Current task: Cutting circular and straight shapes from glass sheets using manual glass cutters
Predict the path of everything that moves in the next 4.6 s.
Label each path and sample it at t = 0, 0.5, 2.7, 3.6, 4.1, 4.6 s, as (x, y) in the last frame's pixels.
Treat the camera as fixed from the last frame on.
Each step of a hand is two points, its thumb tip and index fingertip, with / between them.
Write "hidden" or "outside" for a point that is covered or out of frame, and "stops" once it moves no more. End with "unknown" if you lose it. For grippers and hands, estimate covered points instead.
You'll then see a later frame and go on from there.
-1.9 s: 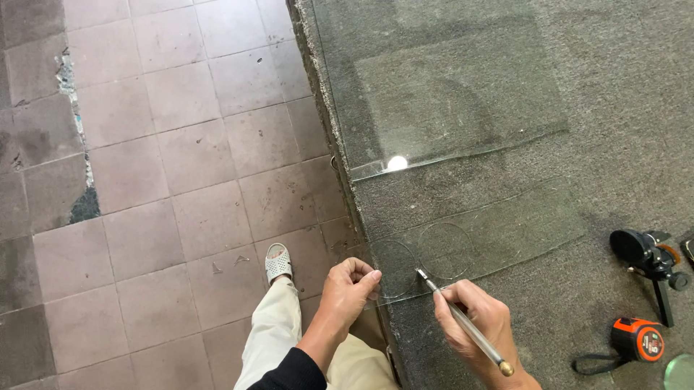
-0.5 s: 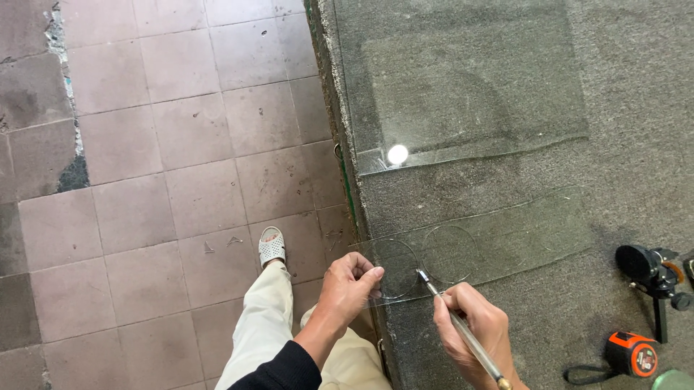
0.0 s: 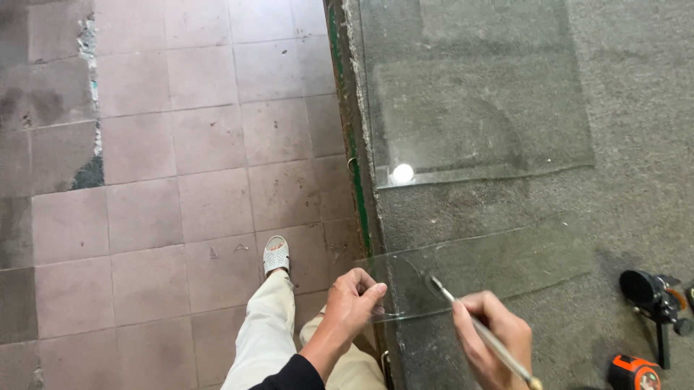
pen-style glass cutter with brass end: (485, 331) (452, 296) hidden outside outside outside
narrow clear glass strip: (477, 269) (465, 272) (475, 250) stops
clear glass disc: hidden hidden (483, 345) (451, 360) stops
left hand: (383, 285)/(375, 293) (379, 282)/(375, 290) (457, 338)/(462, 332) (455, 358)/(453, 335) (458, 372)/(490, 339) (463, 385)/(491, 340)
right hand: (458, 306)/(458, 319) (426, 271)/(435, 288) outside outside outside outside

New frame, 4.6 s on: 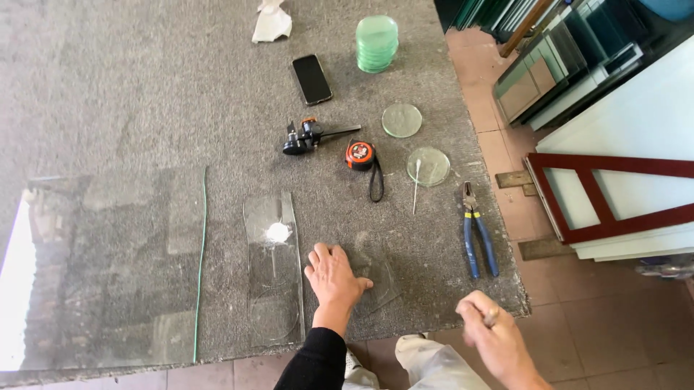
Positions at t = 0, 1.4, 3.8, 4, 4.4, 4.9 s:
pen-style glass cutter with brass end: (490, 317) (447, 273) (453, 255) (445, 263) (417, 255) (436, 262)
clear glass disc: (369, 280) (376, 257) (390, 282) (386, 283) (378, 273) (351, 280)
curved glass offcut: hidden hidden hidden hidden (387, 247) (400, 292)
left hand: (372, 282)/(337, 256) (369, 261)/(365, 254) (391, 277)/(384, 280) (377, 274)/(373, 263) (390, 272)/(369, 249) (349, 261)/(349, 269)
right hand: (465, 305)/(463, 325) (453, 275)/(459, 286) (426, 276)/(430, 287) (417, 275)/(416, 288) (390, 264)/(399, 277) (412, 265)/(411, 276)

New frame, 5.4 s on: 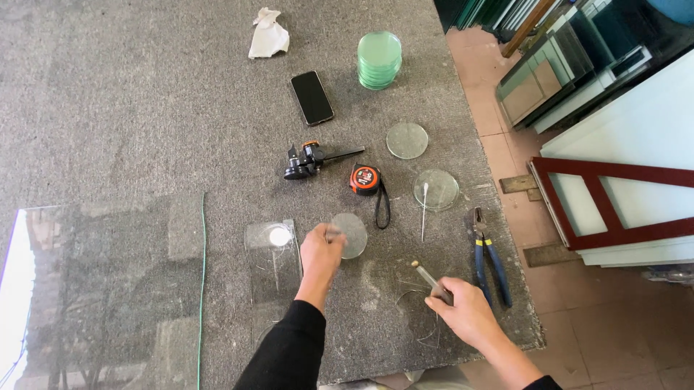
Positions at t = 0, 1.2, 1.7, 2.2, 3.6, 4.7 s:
pen-style glass cutter with brass end: (436, 286) hidden hidden (415, 350) (301, 375) (262, 379)
narrow clear glass strip: (274, 287) (275, 320) (243, 357) (252, 353) (253, 365) (252, 380)
left hand: (343, 236)/(336, 229) outside/(288, 386) outside/(277, 388) (275, 388)/outside outside outside

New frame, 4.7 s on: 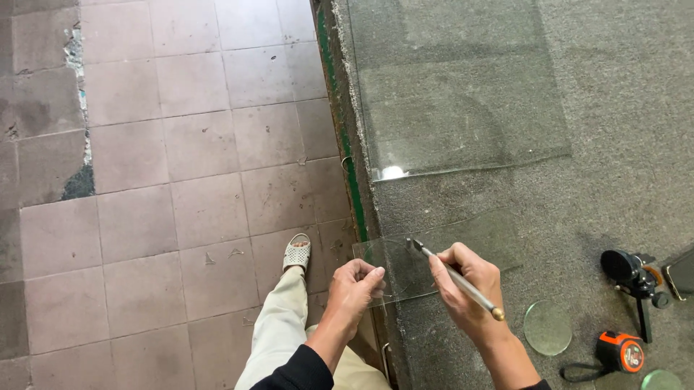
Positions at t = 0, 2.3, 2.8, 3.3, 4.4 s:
pen-style glass cutter with brass end: (455, 278) hidden hidden outside outside
narrow clear glass strip: (437, 258) hidden hidden (431, 231) (431, 231)

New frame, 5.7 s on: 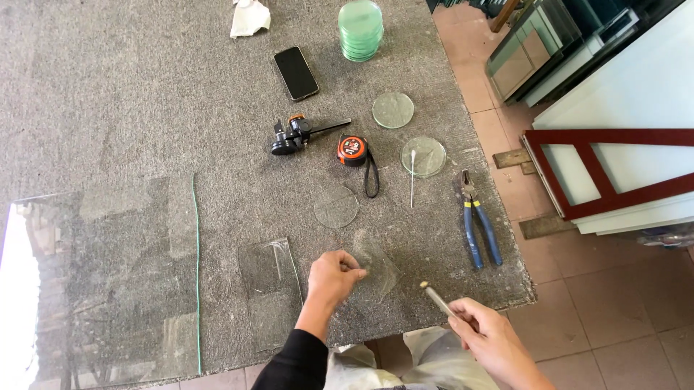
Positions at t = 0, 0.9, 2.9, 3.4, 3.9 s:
pen-style glass cutter with brass end: (445, 307) (429, 291) (421, 252) (417, 241) (413, 233)
left hand: (365, 273)/(354, 265) (362, 276)/(359, 277) (365, 277)/(363, 280) unknown
right hand: (451, 319)/(445, 319) (433, 297)/(434, 304) (405, 259)/(397, 260) unknown

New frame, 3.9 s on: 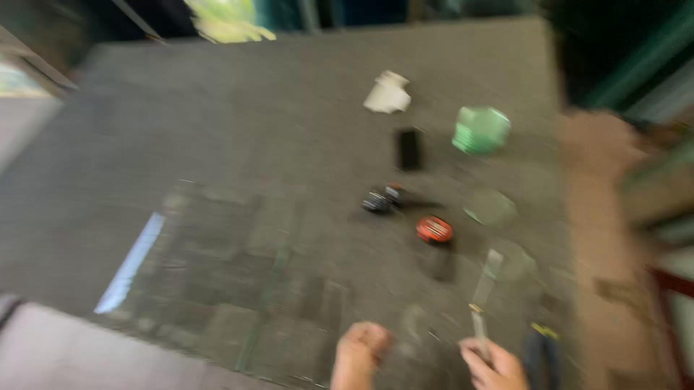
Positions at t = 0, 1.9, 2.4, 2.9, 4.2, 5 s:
pen-style glass cutter with brass end: (480, 334) (488, 382) hidden hidden (348, 327) (343, 349)
narrow clear glass strip: (320, 325) (320, 325) (320, 325) (333, 334) (316, 356) (317, 356)
left hand: (386, 338)/(390, 345) outside outside outside/(323, 385) outside outside
right hand: (462, 350)/(459, 349) outside unknown

